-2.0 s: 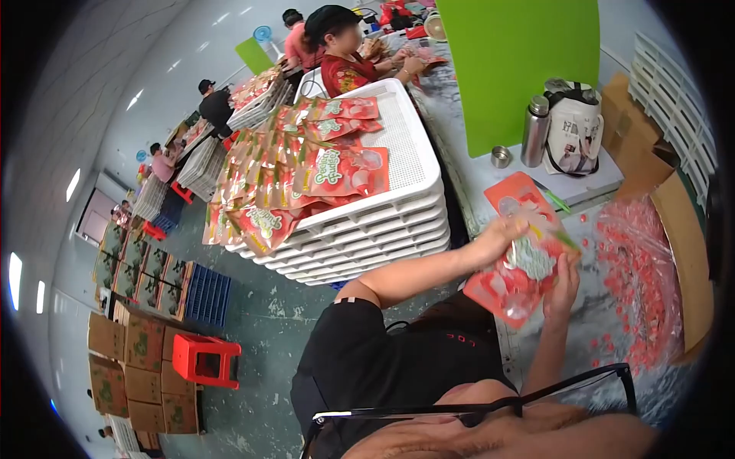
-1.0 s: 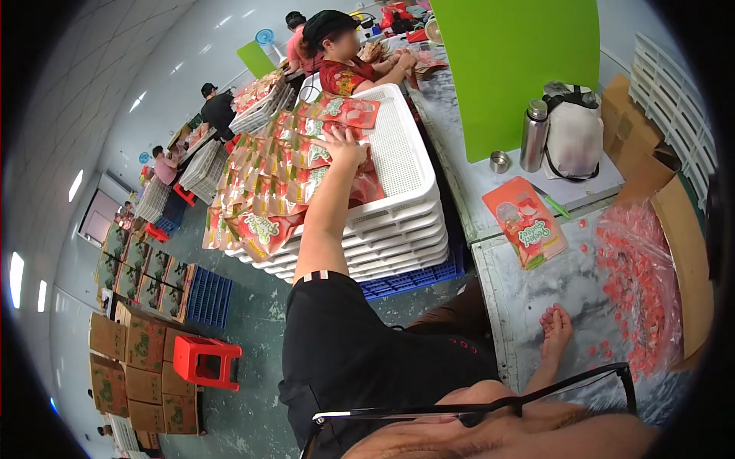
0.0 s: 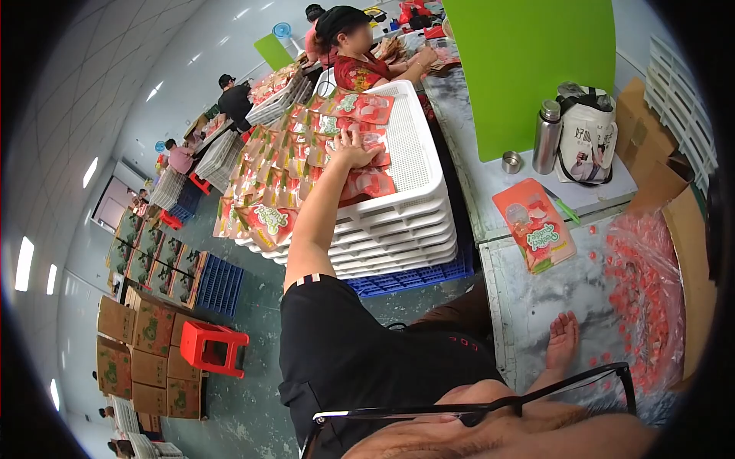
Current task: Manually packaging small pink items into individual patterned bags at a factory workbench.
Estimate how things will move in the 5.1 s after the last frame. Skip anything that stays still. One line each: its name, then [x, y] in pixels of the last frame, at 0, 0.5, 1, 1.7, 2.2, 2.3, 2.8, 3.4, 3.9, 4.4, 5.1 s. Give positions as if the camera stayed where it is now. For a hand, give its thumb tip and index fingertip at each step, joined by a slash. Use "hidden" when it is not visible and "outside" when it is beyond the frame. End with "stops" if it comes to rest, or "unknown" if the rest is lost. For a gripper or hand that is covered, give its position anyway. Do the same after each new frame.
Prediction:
red patterned candy pouch: [534, 225] [534, 225] [534, 225] [536, 225] [529, 234] [533, 234] [535, 266] [544, 269] [524, 325] [513, 306] [505, 294]
right hand: [572, 323]/[570, 312] [569, 325]/[567, 314] [569, 323]/[567, 314] [569, 315]/[568, 305] [545, 273]/[554, 251] [546, 278]/[554, 258] [527, 281]/[529, 272] [538, 311]/[538, 299] [512, 334]/[509, 324] [607, 288]/[618, 285] [589, 344]/[603, 334]

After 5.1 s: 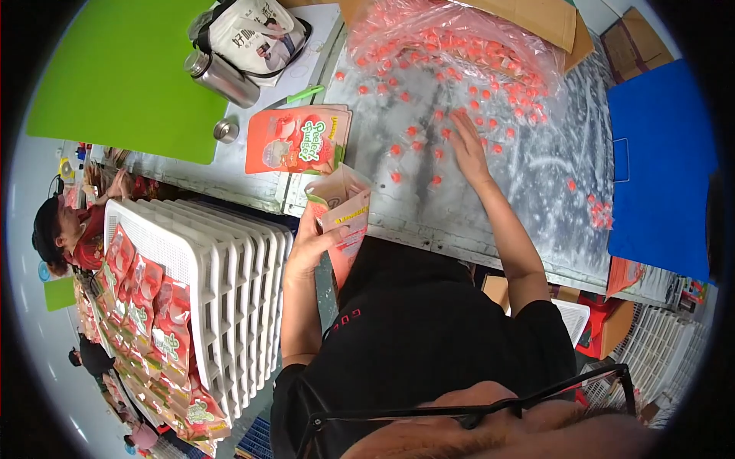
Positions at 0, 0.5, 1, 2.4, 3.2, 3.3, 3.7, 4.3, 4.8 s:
red patterned candy pouch: [342, 221] [338, 224] [337, 221] [372, 212] [362, 193] [351, 198] [346, 204] [341, 207] [350, 202]
handful of pink wrapped candies: [417, 151] [409, 148] [411, 153] [426, 196] hidden hidden hidden hidden hidden
handful of pink wrapped candies: hidden hidden hidden hidden [389, 90] [386, 88] [397, 139] [400, 150] [400, 167]
left hand: [344, 233]/[333, 185] [339, 233]/[326, 186] [340, 231]/[327, 187] [390, 227]/[395, 176] [373, 210]/[337, 161] [366, 208]/[326, 167] [357, 213]/[320, 168] [358, 213]/[318, 172] [359, 217]/[325, 171]
right hand: [453, 135]/[453, 114] [417, 168]/[414, 135] [413, 168]/[400, 147] [422, 199]/[421, 192] [374, 112]/[374, 90] [368, 107]/[368, 84] [395, 147]/[387, 128] [410, 153]/[403, 127] [390, 178]/[387, 167]

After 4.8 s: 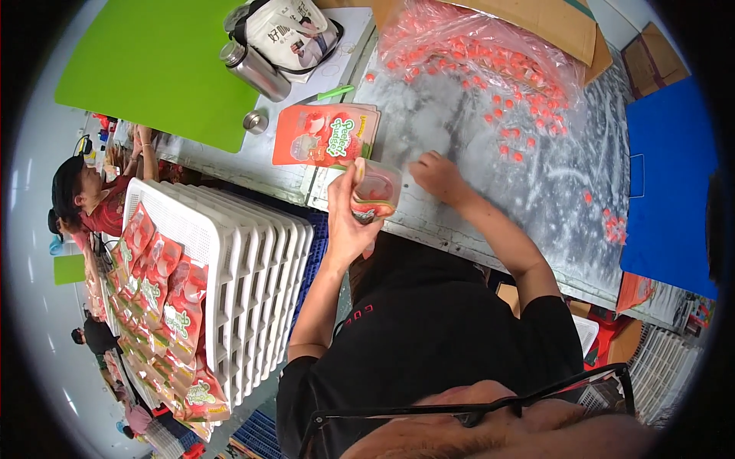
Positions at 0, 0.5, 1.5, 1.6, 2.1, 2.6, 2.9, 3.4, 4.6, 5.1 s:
red patterned candy pouch: [373, 197] [402, 187] [393, 192] [393, 193] [403, 193] [422, 184] [436, 179] [418, 176] [417, 192] [419, 195]
handful of pink wrapped candies: [512, 143] [512, 143] [512, 143] [512, 143] [496, 157] [513, 163] [495, 178] hidden hidden hidden
left hand: [381, 213]/[352, 165] [409, 208]/[386, 156] [398, 206]/[369, 158] [397, 206]/[368, 159] [402, 207]/[376, 157] [429, 204]/[391, 149] [446, 200]/[405, 142] [435, 203]/[371, 152] [419, 188]/[416, 170] [409, 169]/[416, 159]
right hand: [413, 179]/[410, 168] [436, 140]/[424, 137] [501, 156]/[505, 133] [491, 170]/[499, 146] [452, 183]/[453, 151] [491, 134]/[483, 133] [475, 139]/[456, 133] [448, 182]/[439, 173] [445, 172]/[440, 167] [450, 161]/[444, 159]

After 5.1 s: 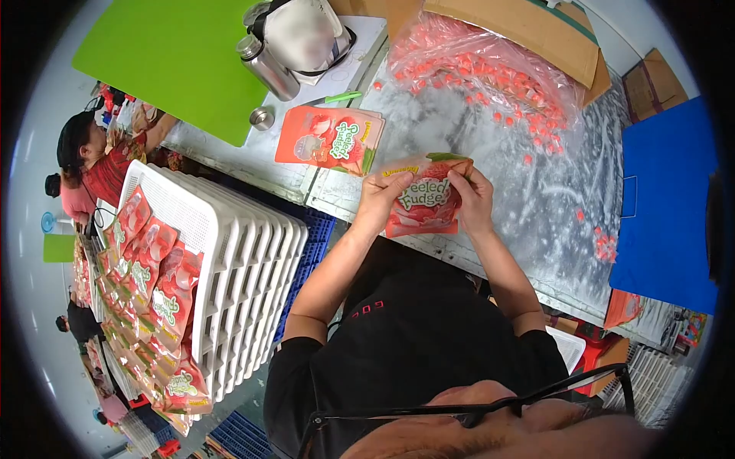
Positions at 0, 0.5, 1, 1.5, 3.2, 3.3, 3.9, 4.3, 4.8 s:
red patterned candy pouch: [424, 196] [424, 194] [420, 192] [424, 194] [139, 224] stops
red patterned candy pouch: [330, 139] [330, 139] [330, 139] [330, 139] [330, 139] [328, 138] [360, 164] [375, 166] [378, 182]
red patterned candy pouch: hidden hidden hidden hidden hidden hidden [354, 132] [371, 134] [400, 145]
left hand: [412, 176]/[419, 167] [405, 173]/[413, 168] [440, 217]/[427, 178] [419, 189]/[389, 158] [373, 152]/[361, 148] [370, 154]/[360, 150] [382, 175]/[374, 175] [391, 173]/[386, 179] [408, 176]/[398, 177]
right hand: [451, 172]/[445, 169] [442, 172]/[438, 166] [438, 175]/[434, 168] [435, 174]/[433, 170] [500, 108]/[511, 95] [496, 112]/[506, 98] [396, 186]/[389, 169] [397, 195]/[397, 190] [402, 211]/[398, 193]

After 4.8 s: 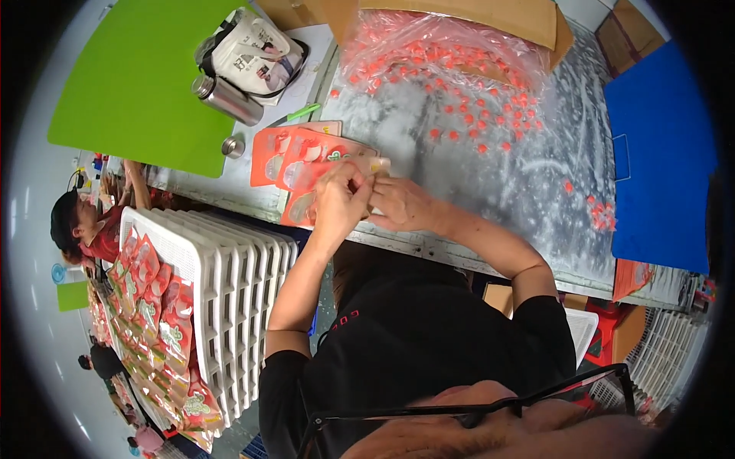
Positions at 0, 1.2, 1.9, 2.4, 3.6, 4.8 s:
red patterned candy pouch: [333, 195] [370, 231] [366, 228] [374, 222] [381, 213] [400, 200]
handful of pink wrapped candies: hidden [457, 137] [441, 183] [433, 194] [456, 185] hidden
left hand: [366, 181]/[357, 185] [371, 246]/[364, 191] [368, 243]/[359, 188] [380, 241]/[369, 188] [389, 233]/[387, 182] [401, 223]/[385, 170]
right hand: [369, 216]/[361, 200] [415, 163]/[422, 137] [449, 174]/[450, 152] [427, 206]/[423, 185] [440, 184]/[441, 180] [456, 149]/[462, 126]

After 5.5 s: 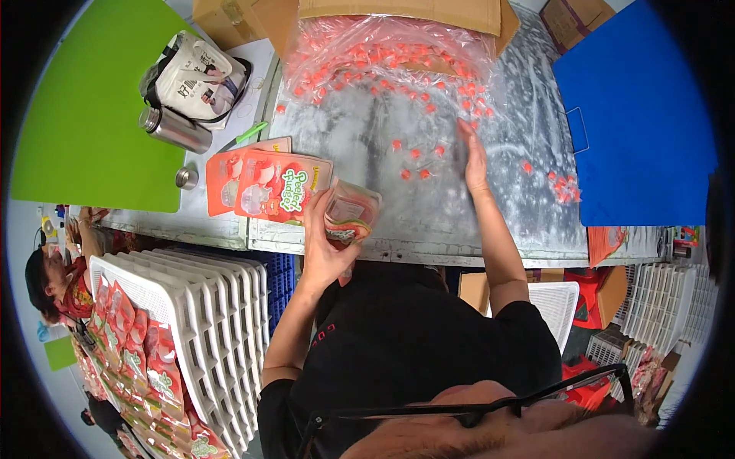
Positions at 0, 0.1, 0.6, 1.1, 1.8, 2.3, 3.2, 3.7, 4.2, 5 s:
red patterned candy pouch: [350, 218] [350, 217] [354, 216] [362, 210] [381, 203] [391, 196] [353, 208] [348, 213] [351, 211] [338, 209]
handful of pink wrapped candies: [416, 160] [416, 160] [415, 162] [417, 166] [398, 173] [405, 181] hidden hidden hidden hidden
handful of pink wrapped candies: hidden hidden hidden hidden hidden hidden [438, 128] [427, 166] [430, 168] [385, 182]
left hand: [355, 238]/[332, 189] [355, 237]/[333, 188] [358, 239]/[339, 187] [366, 233]/[347, 181] [380, 228]/[369, 176] [389, 224]/[379, 169] [367, 230]/[337, 182] [362, 235]/[333, 186] [364, 234]/[336, 185] [354, 230]/[323, 183]
right hand: [470, 135]/[459, 121] [471, 136]/[468, 124] [415, 176]/[419, 143] [406, 171]/[408, 163] [404, 159]/[397, 150] [408, 172]/[392, 155] [446, 134]/[443, 120] [437, 171]/[438, 146] [436, 133]/[429, 127] [385, 202]/[377, 175]

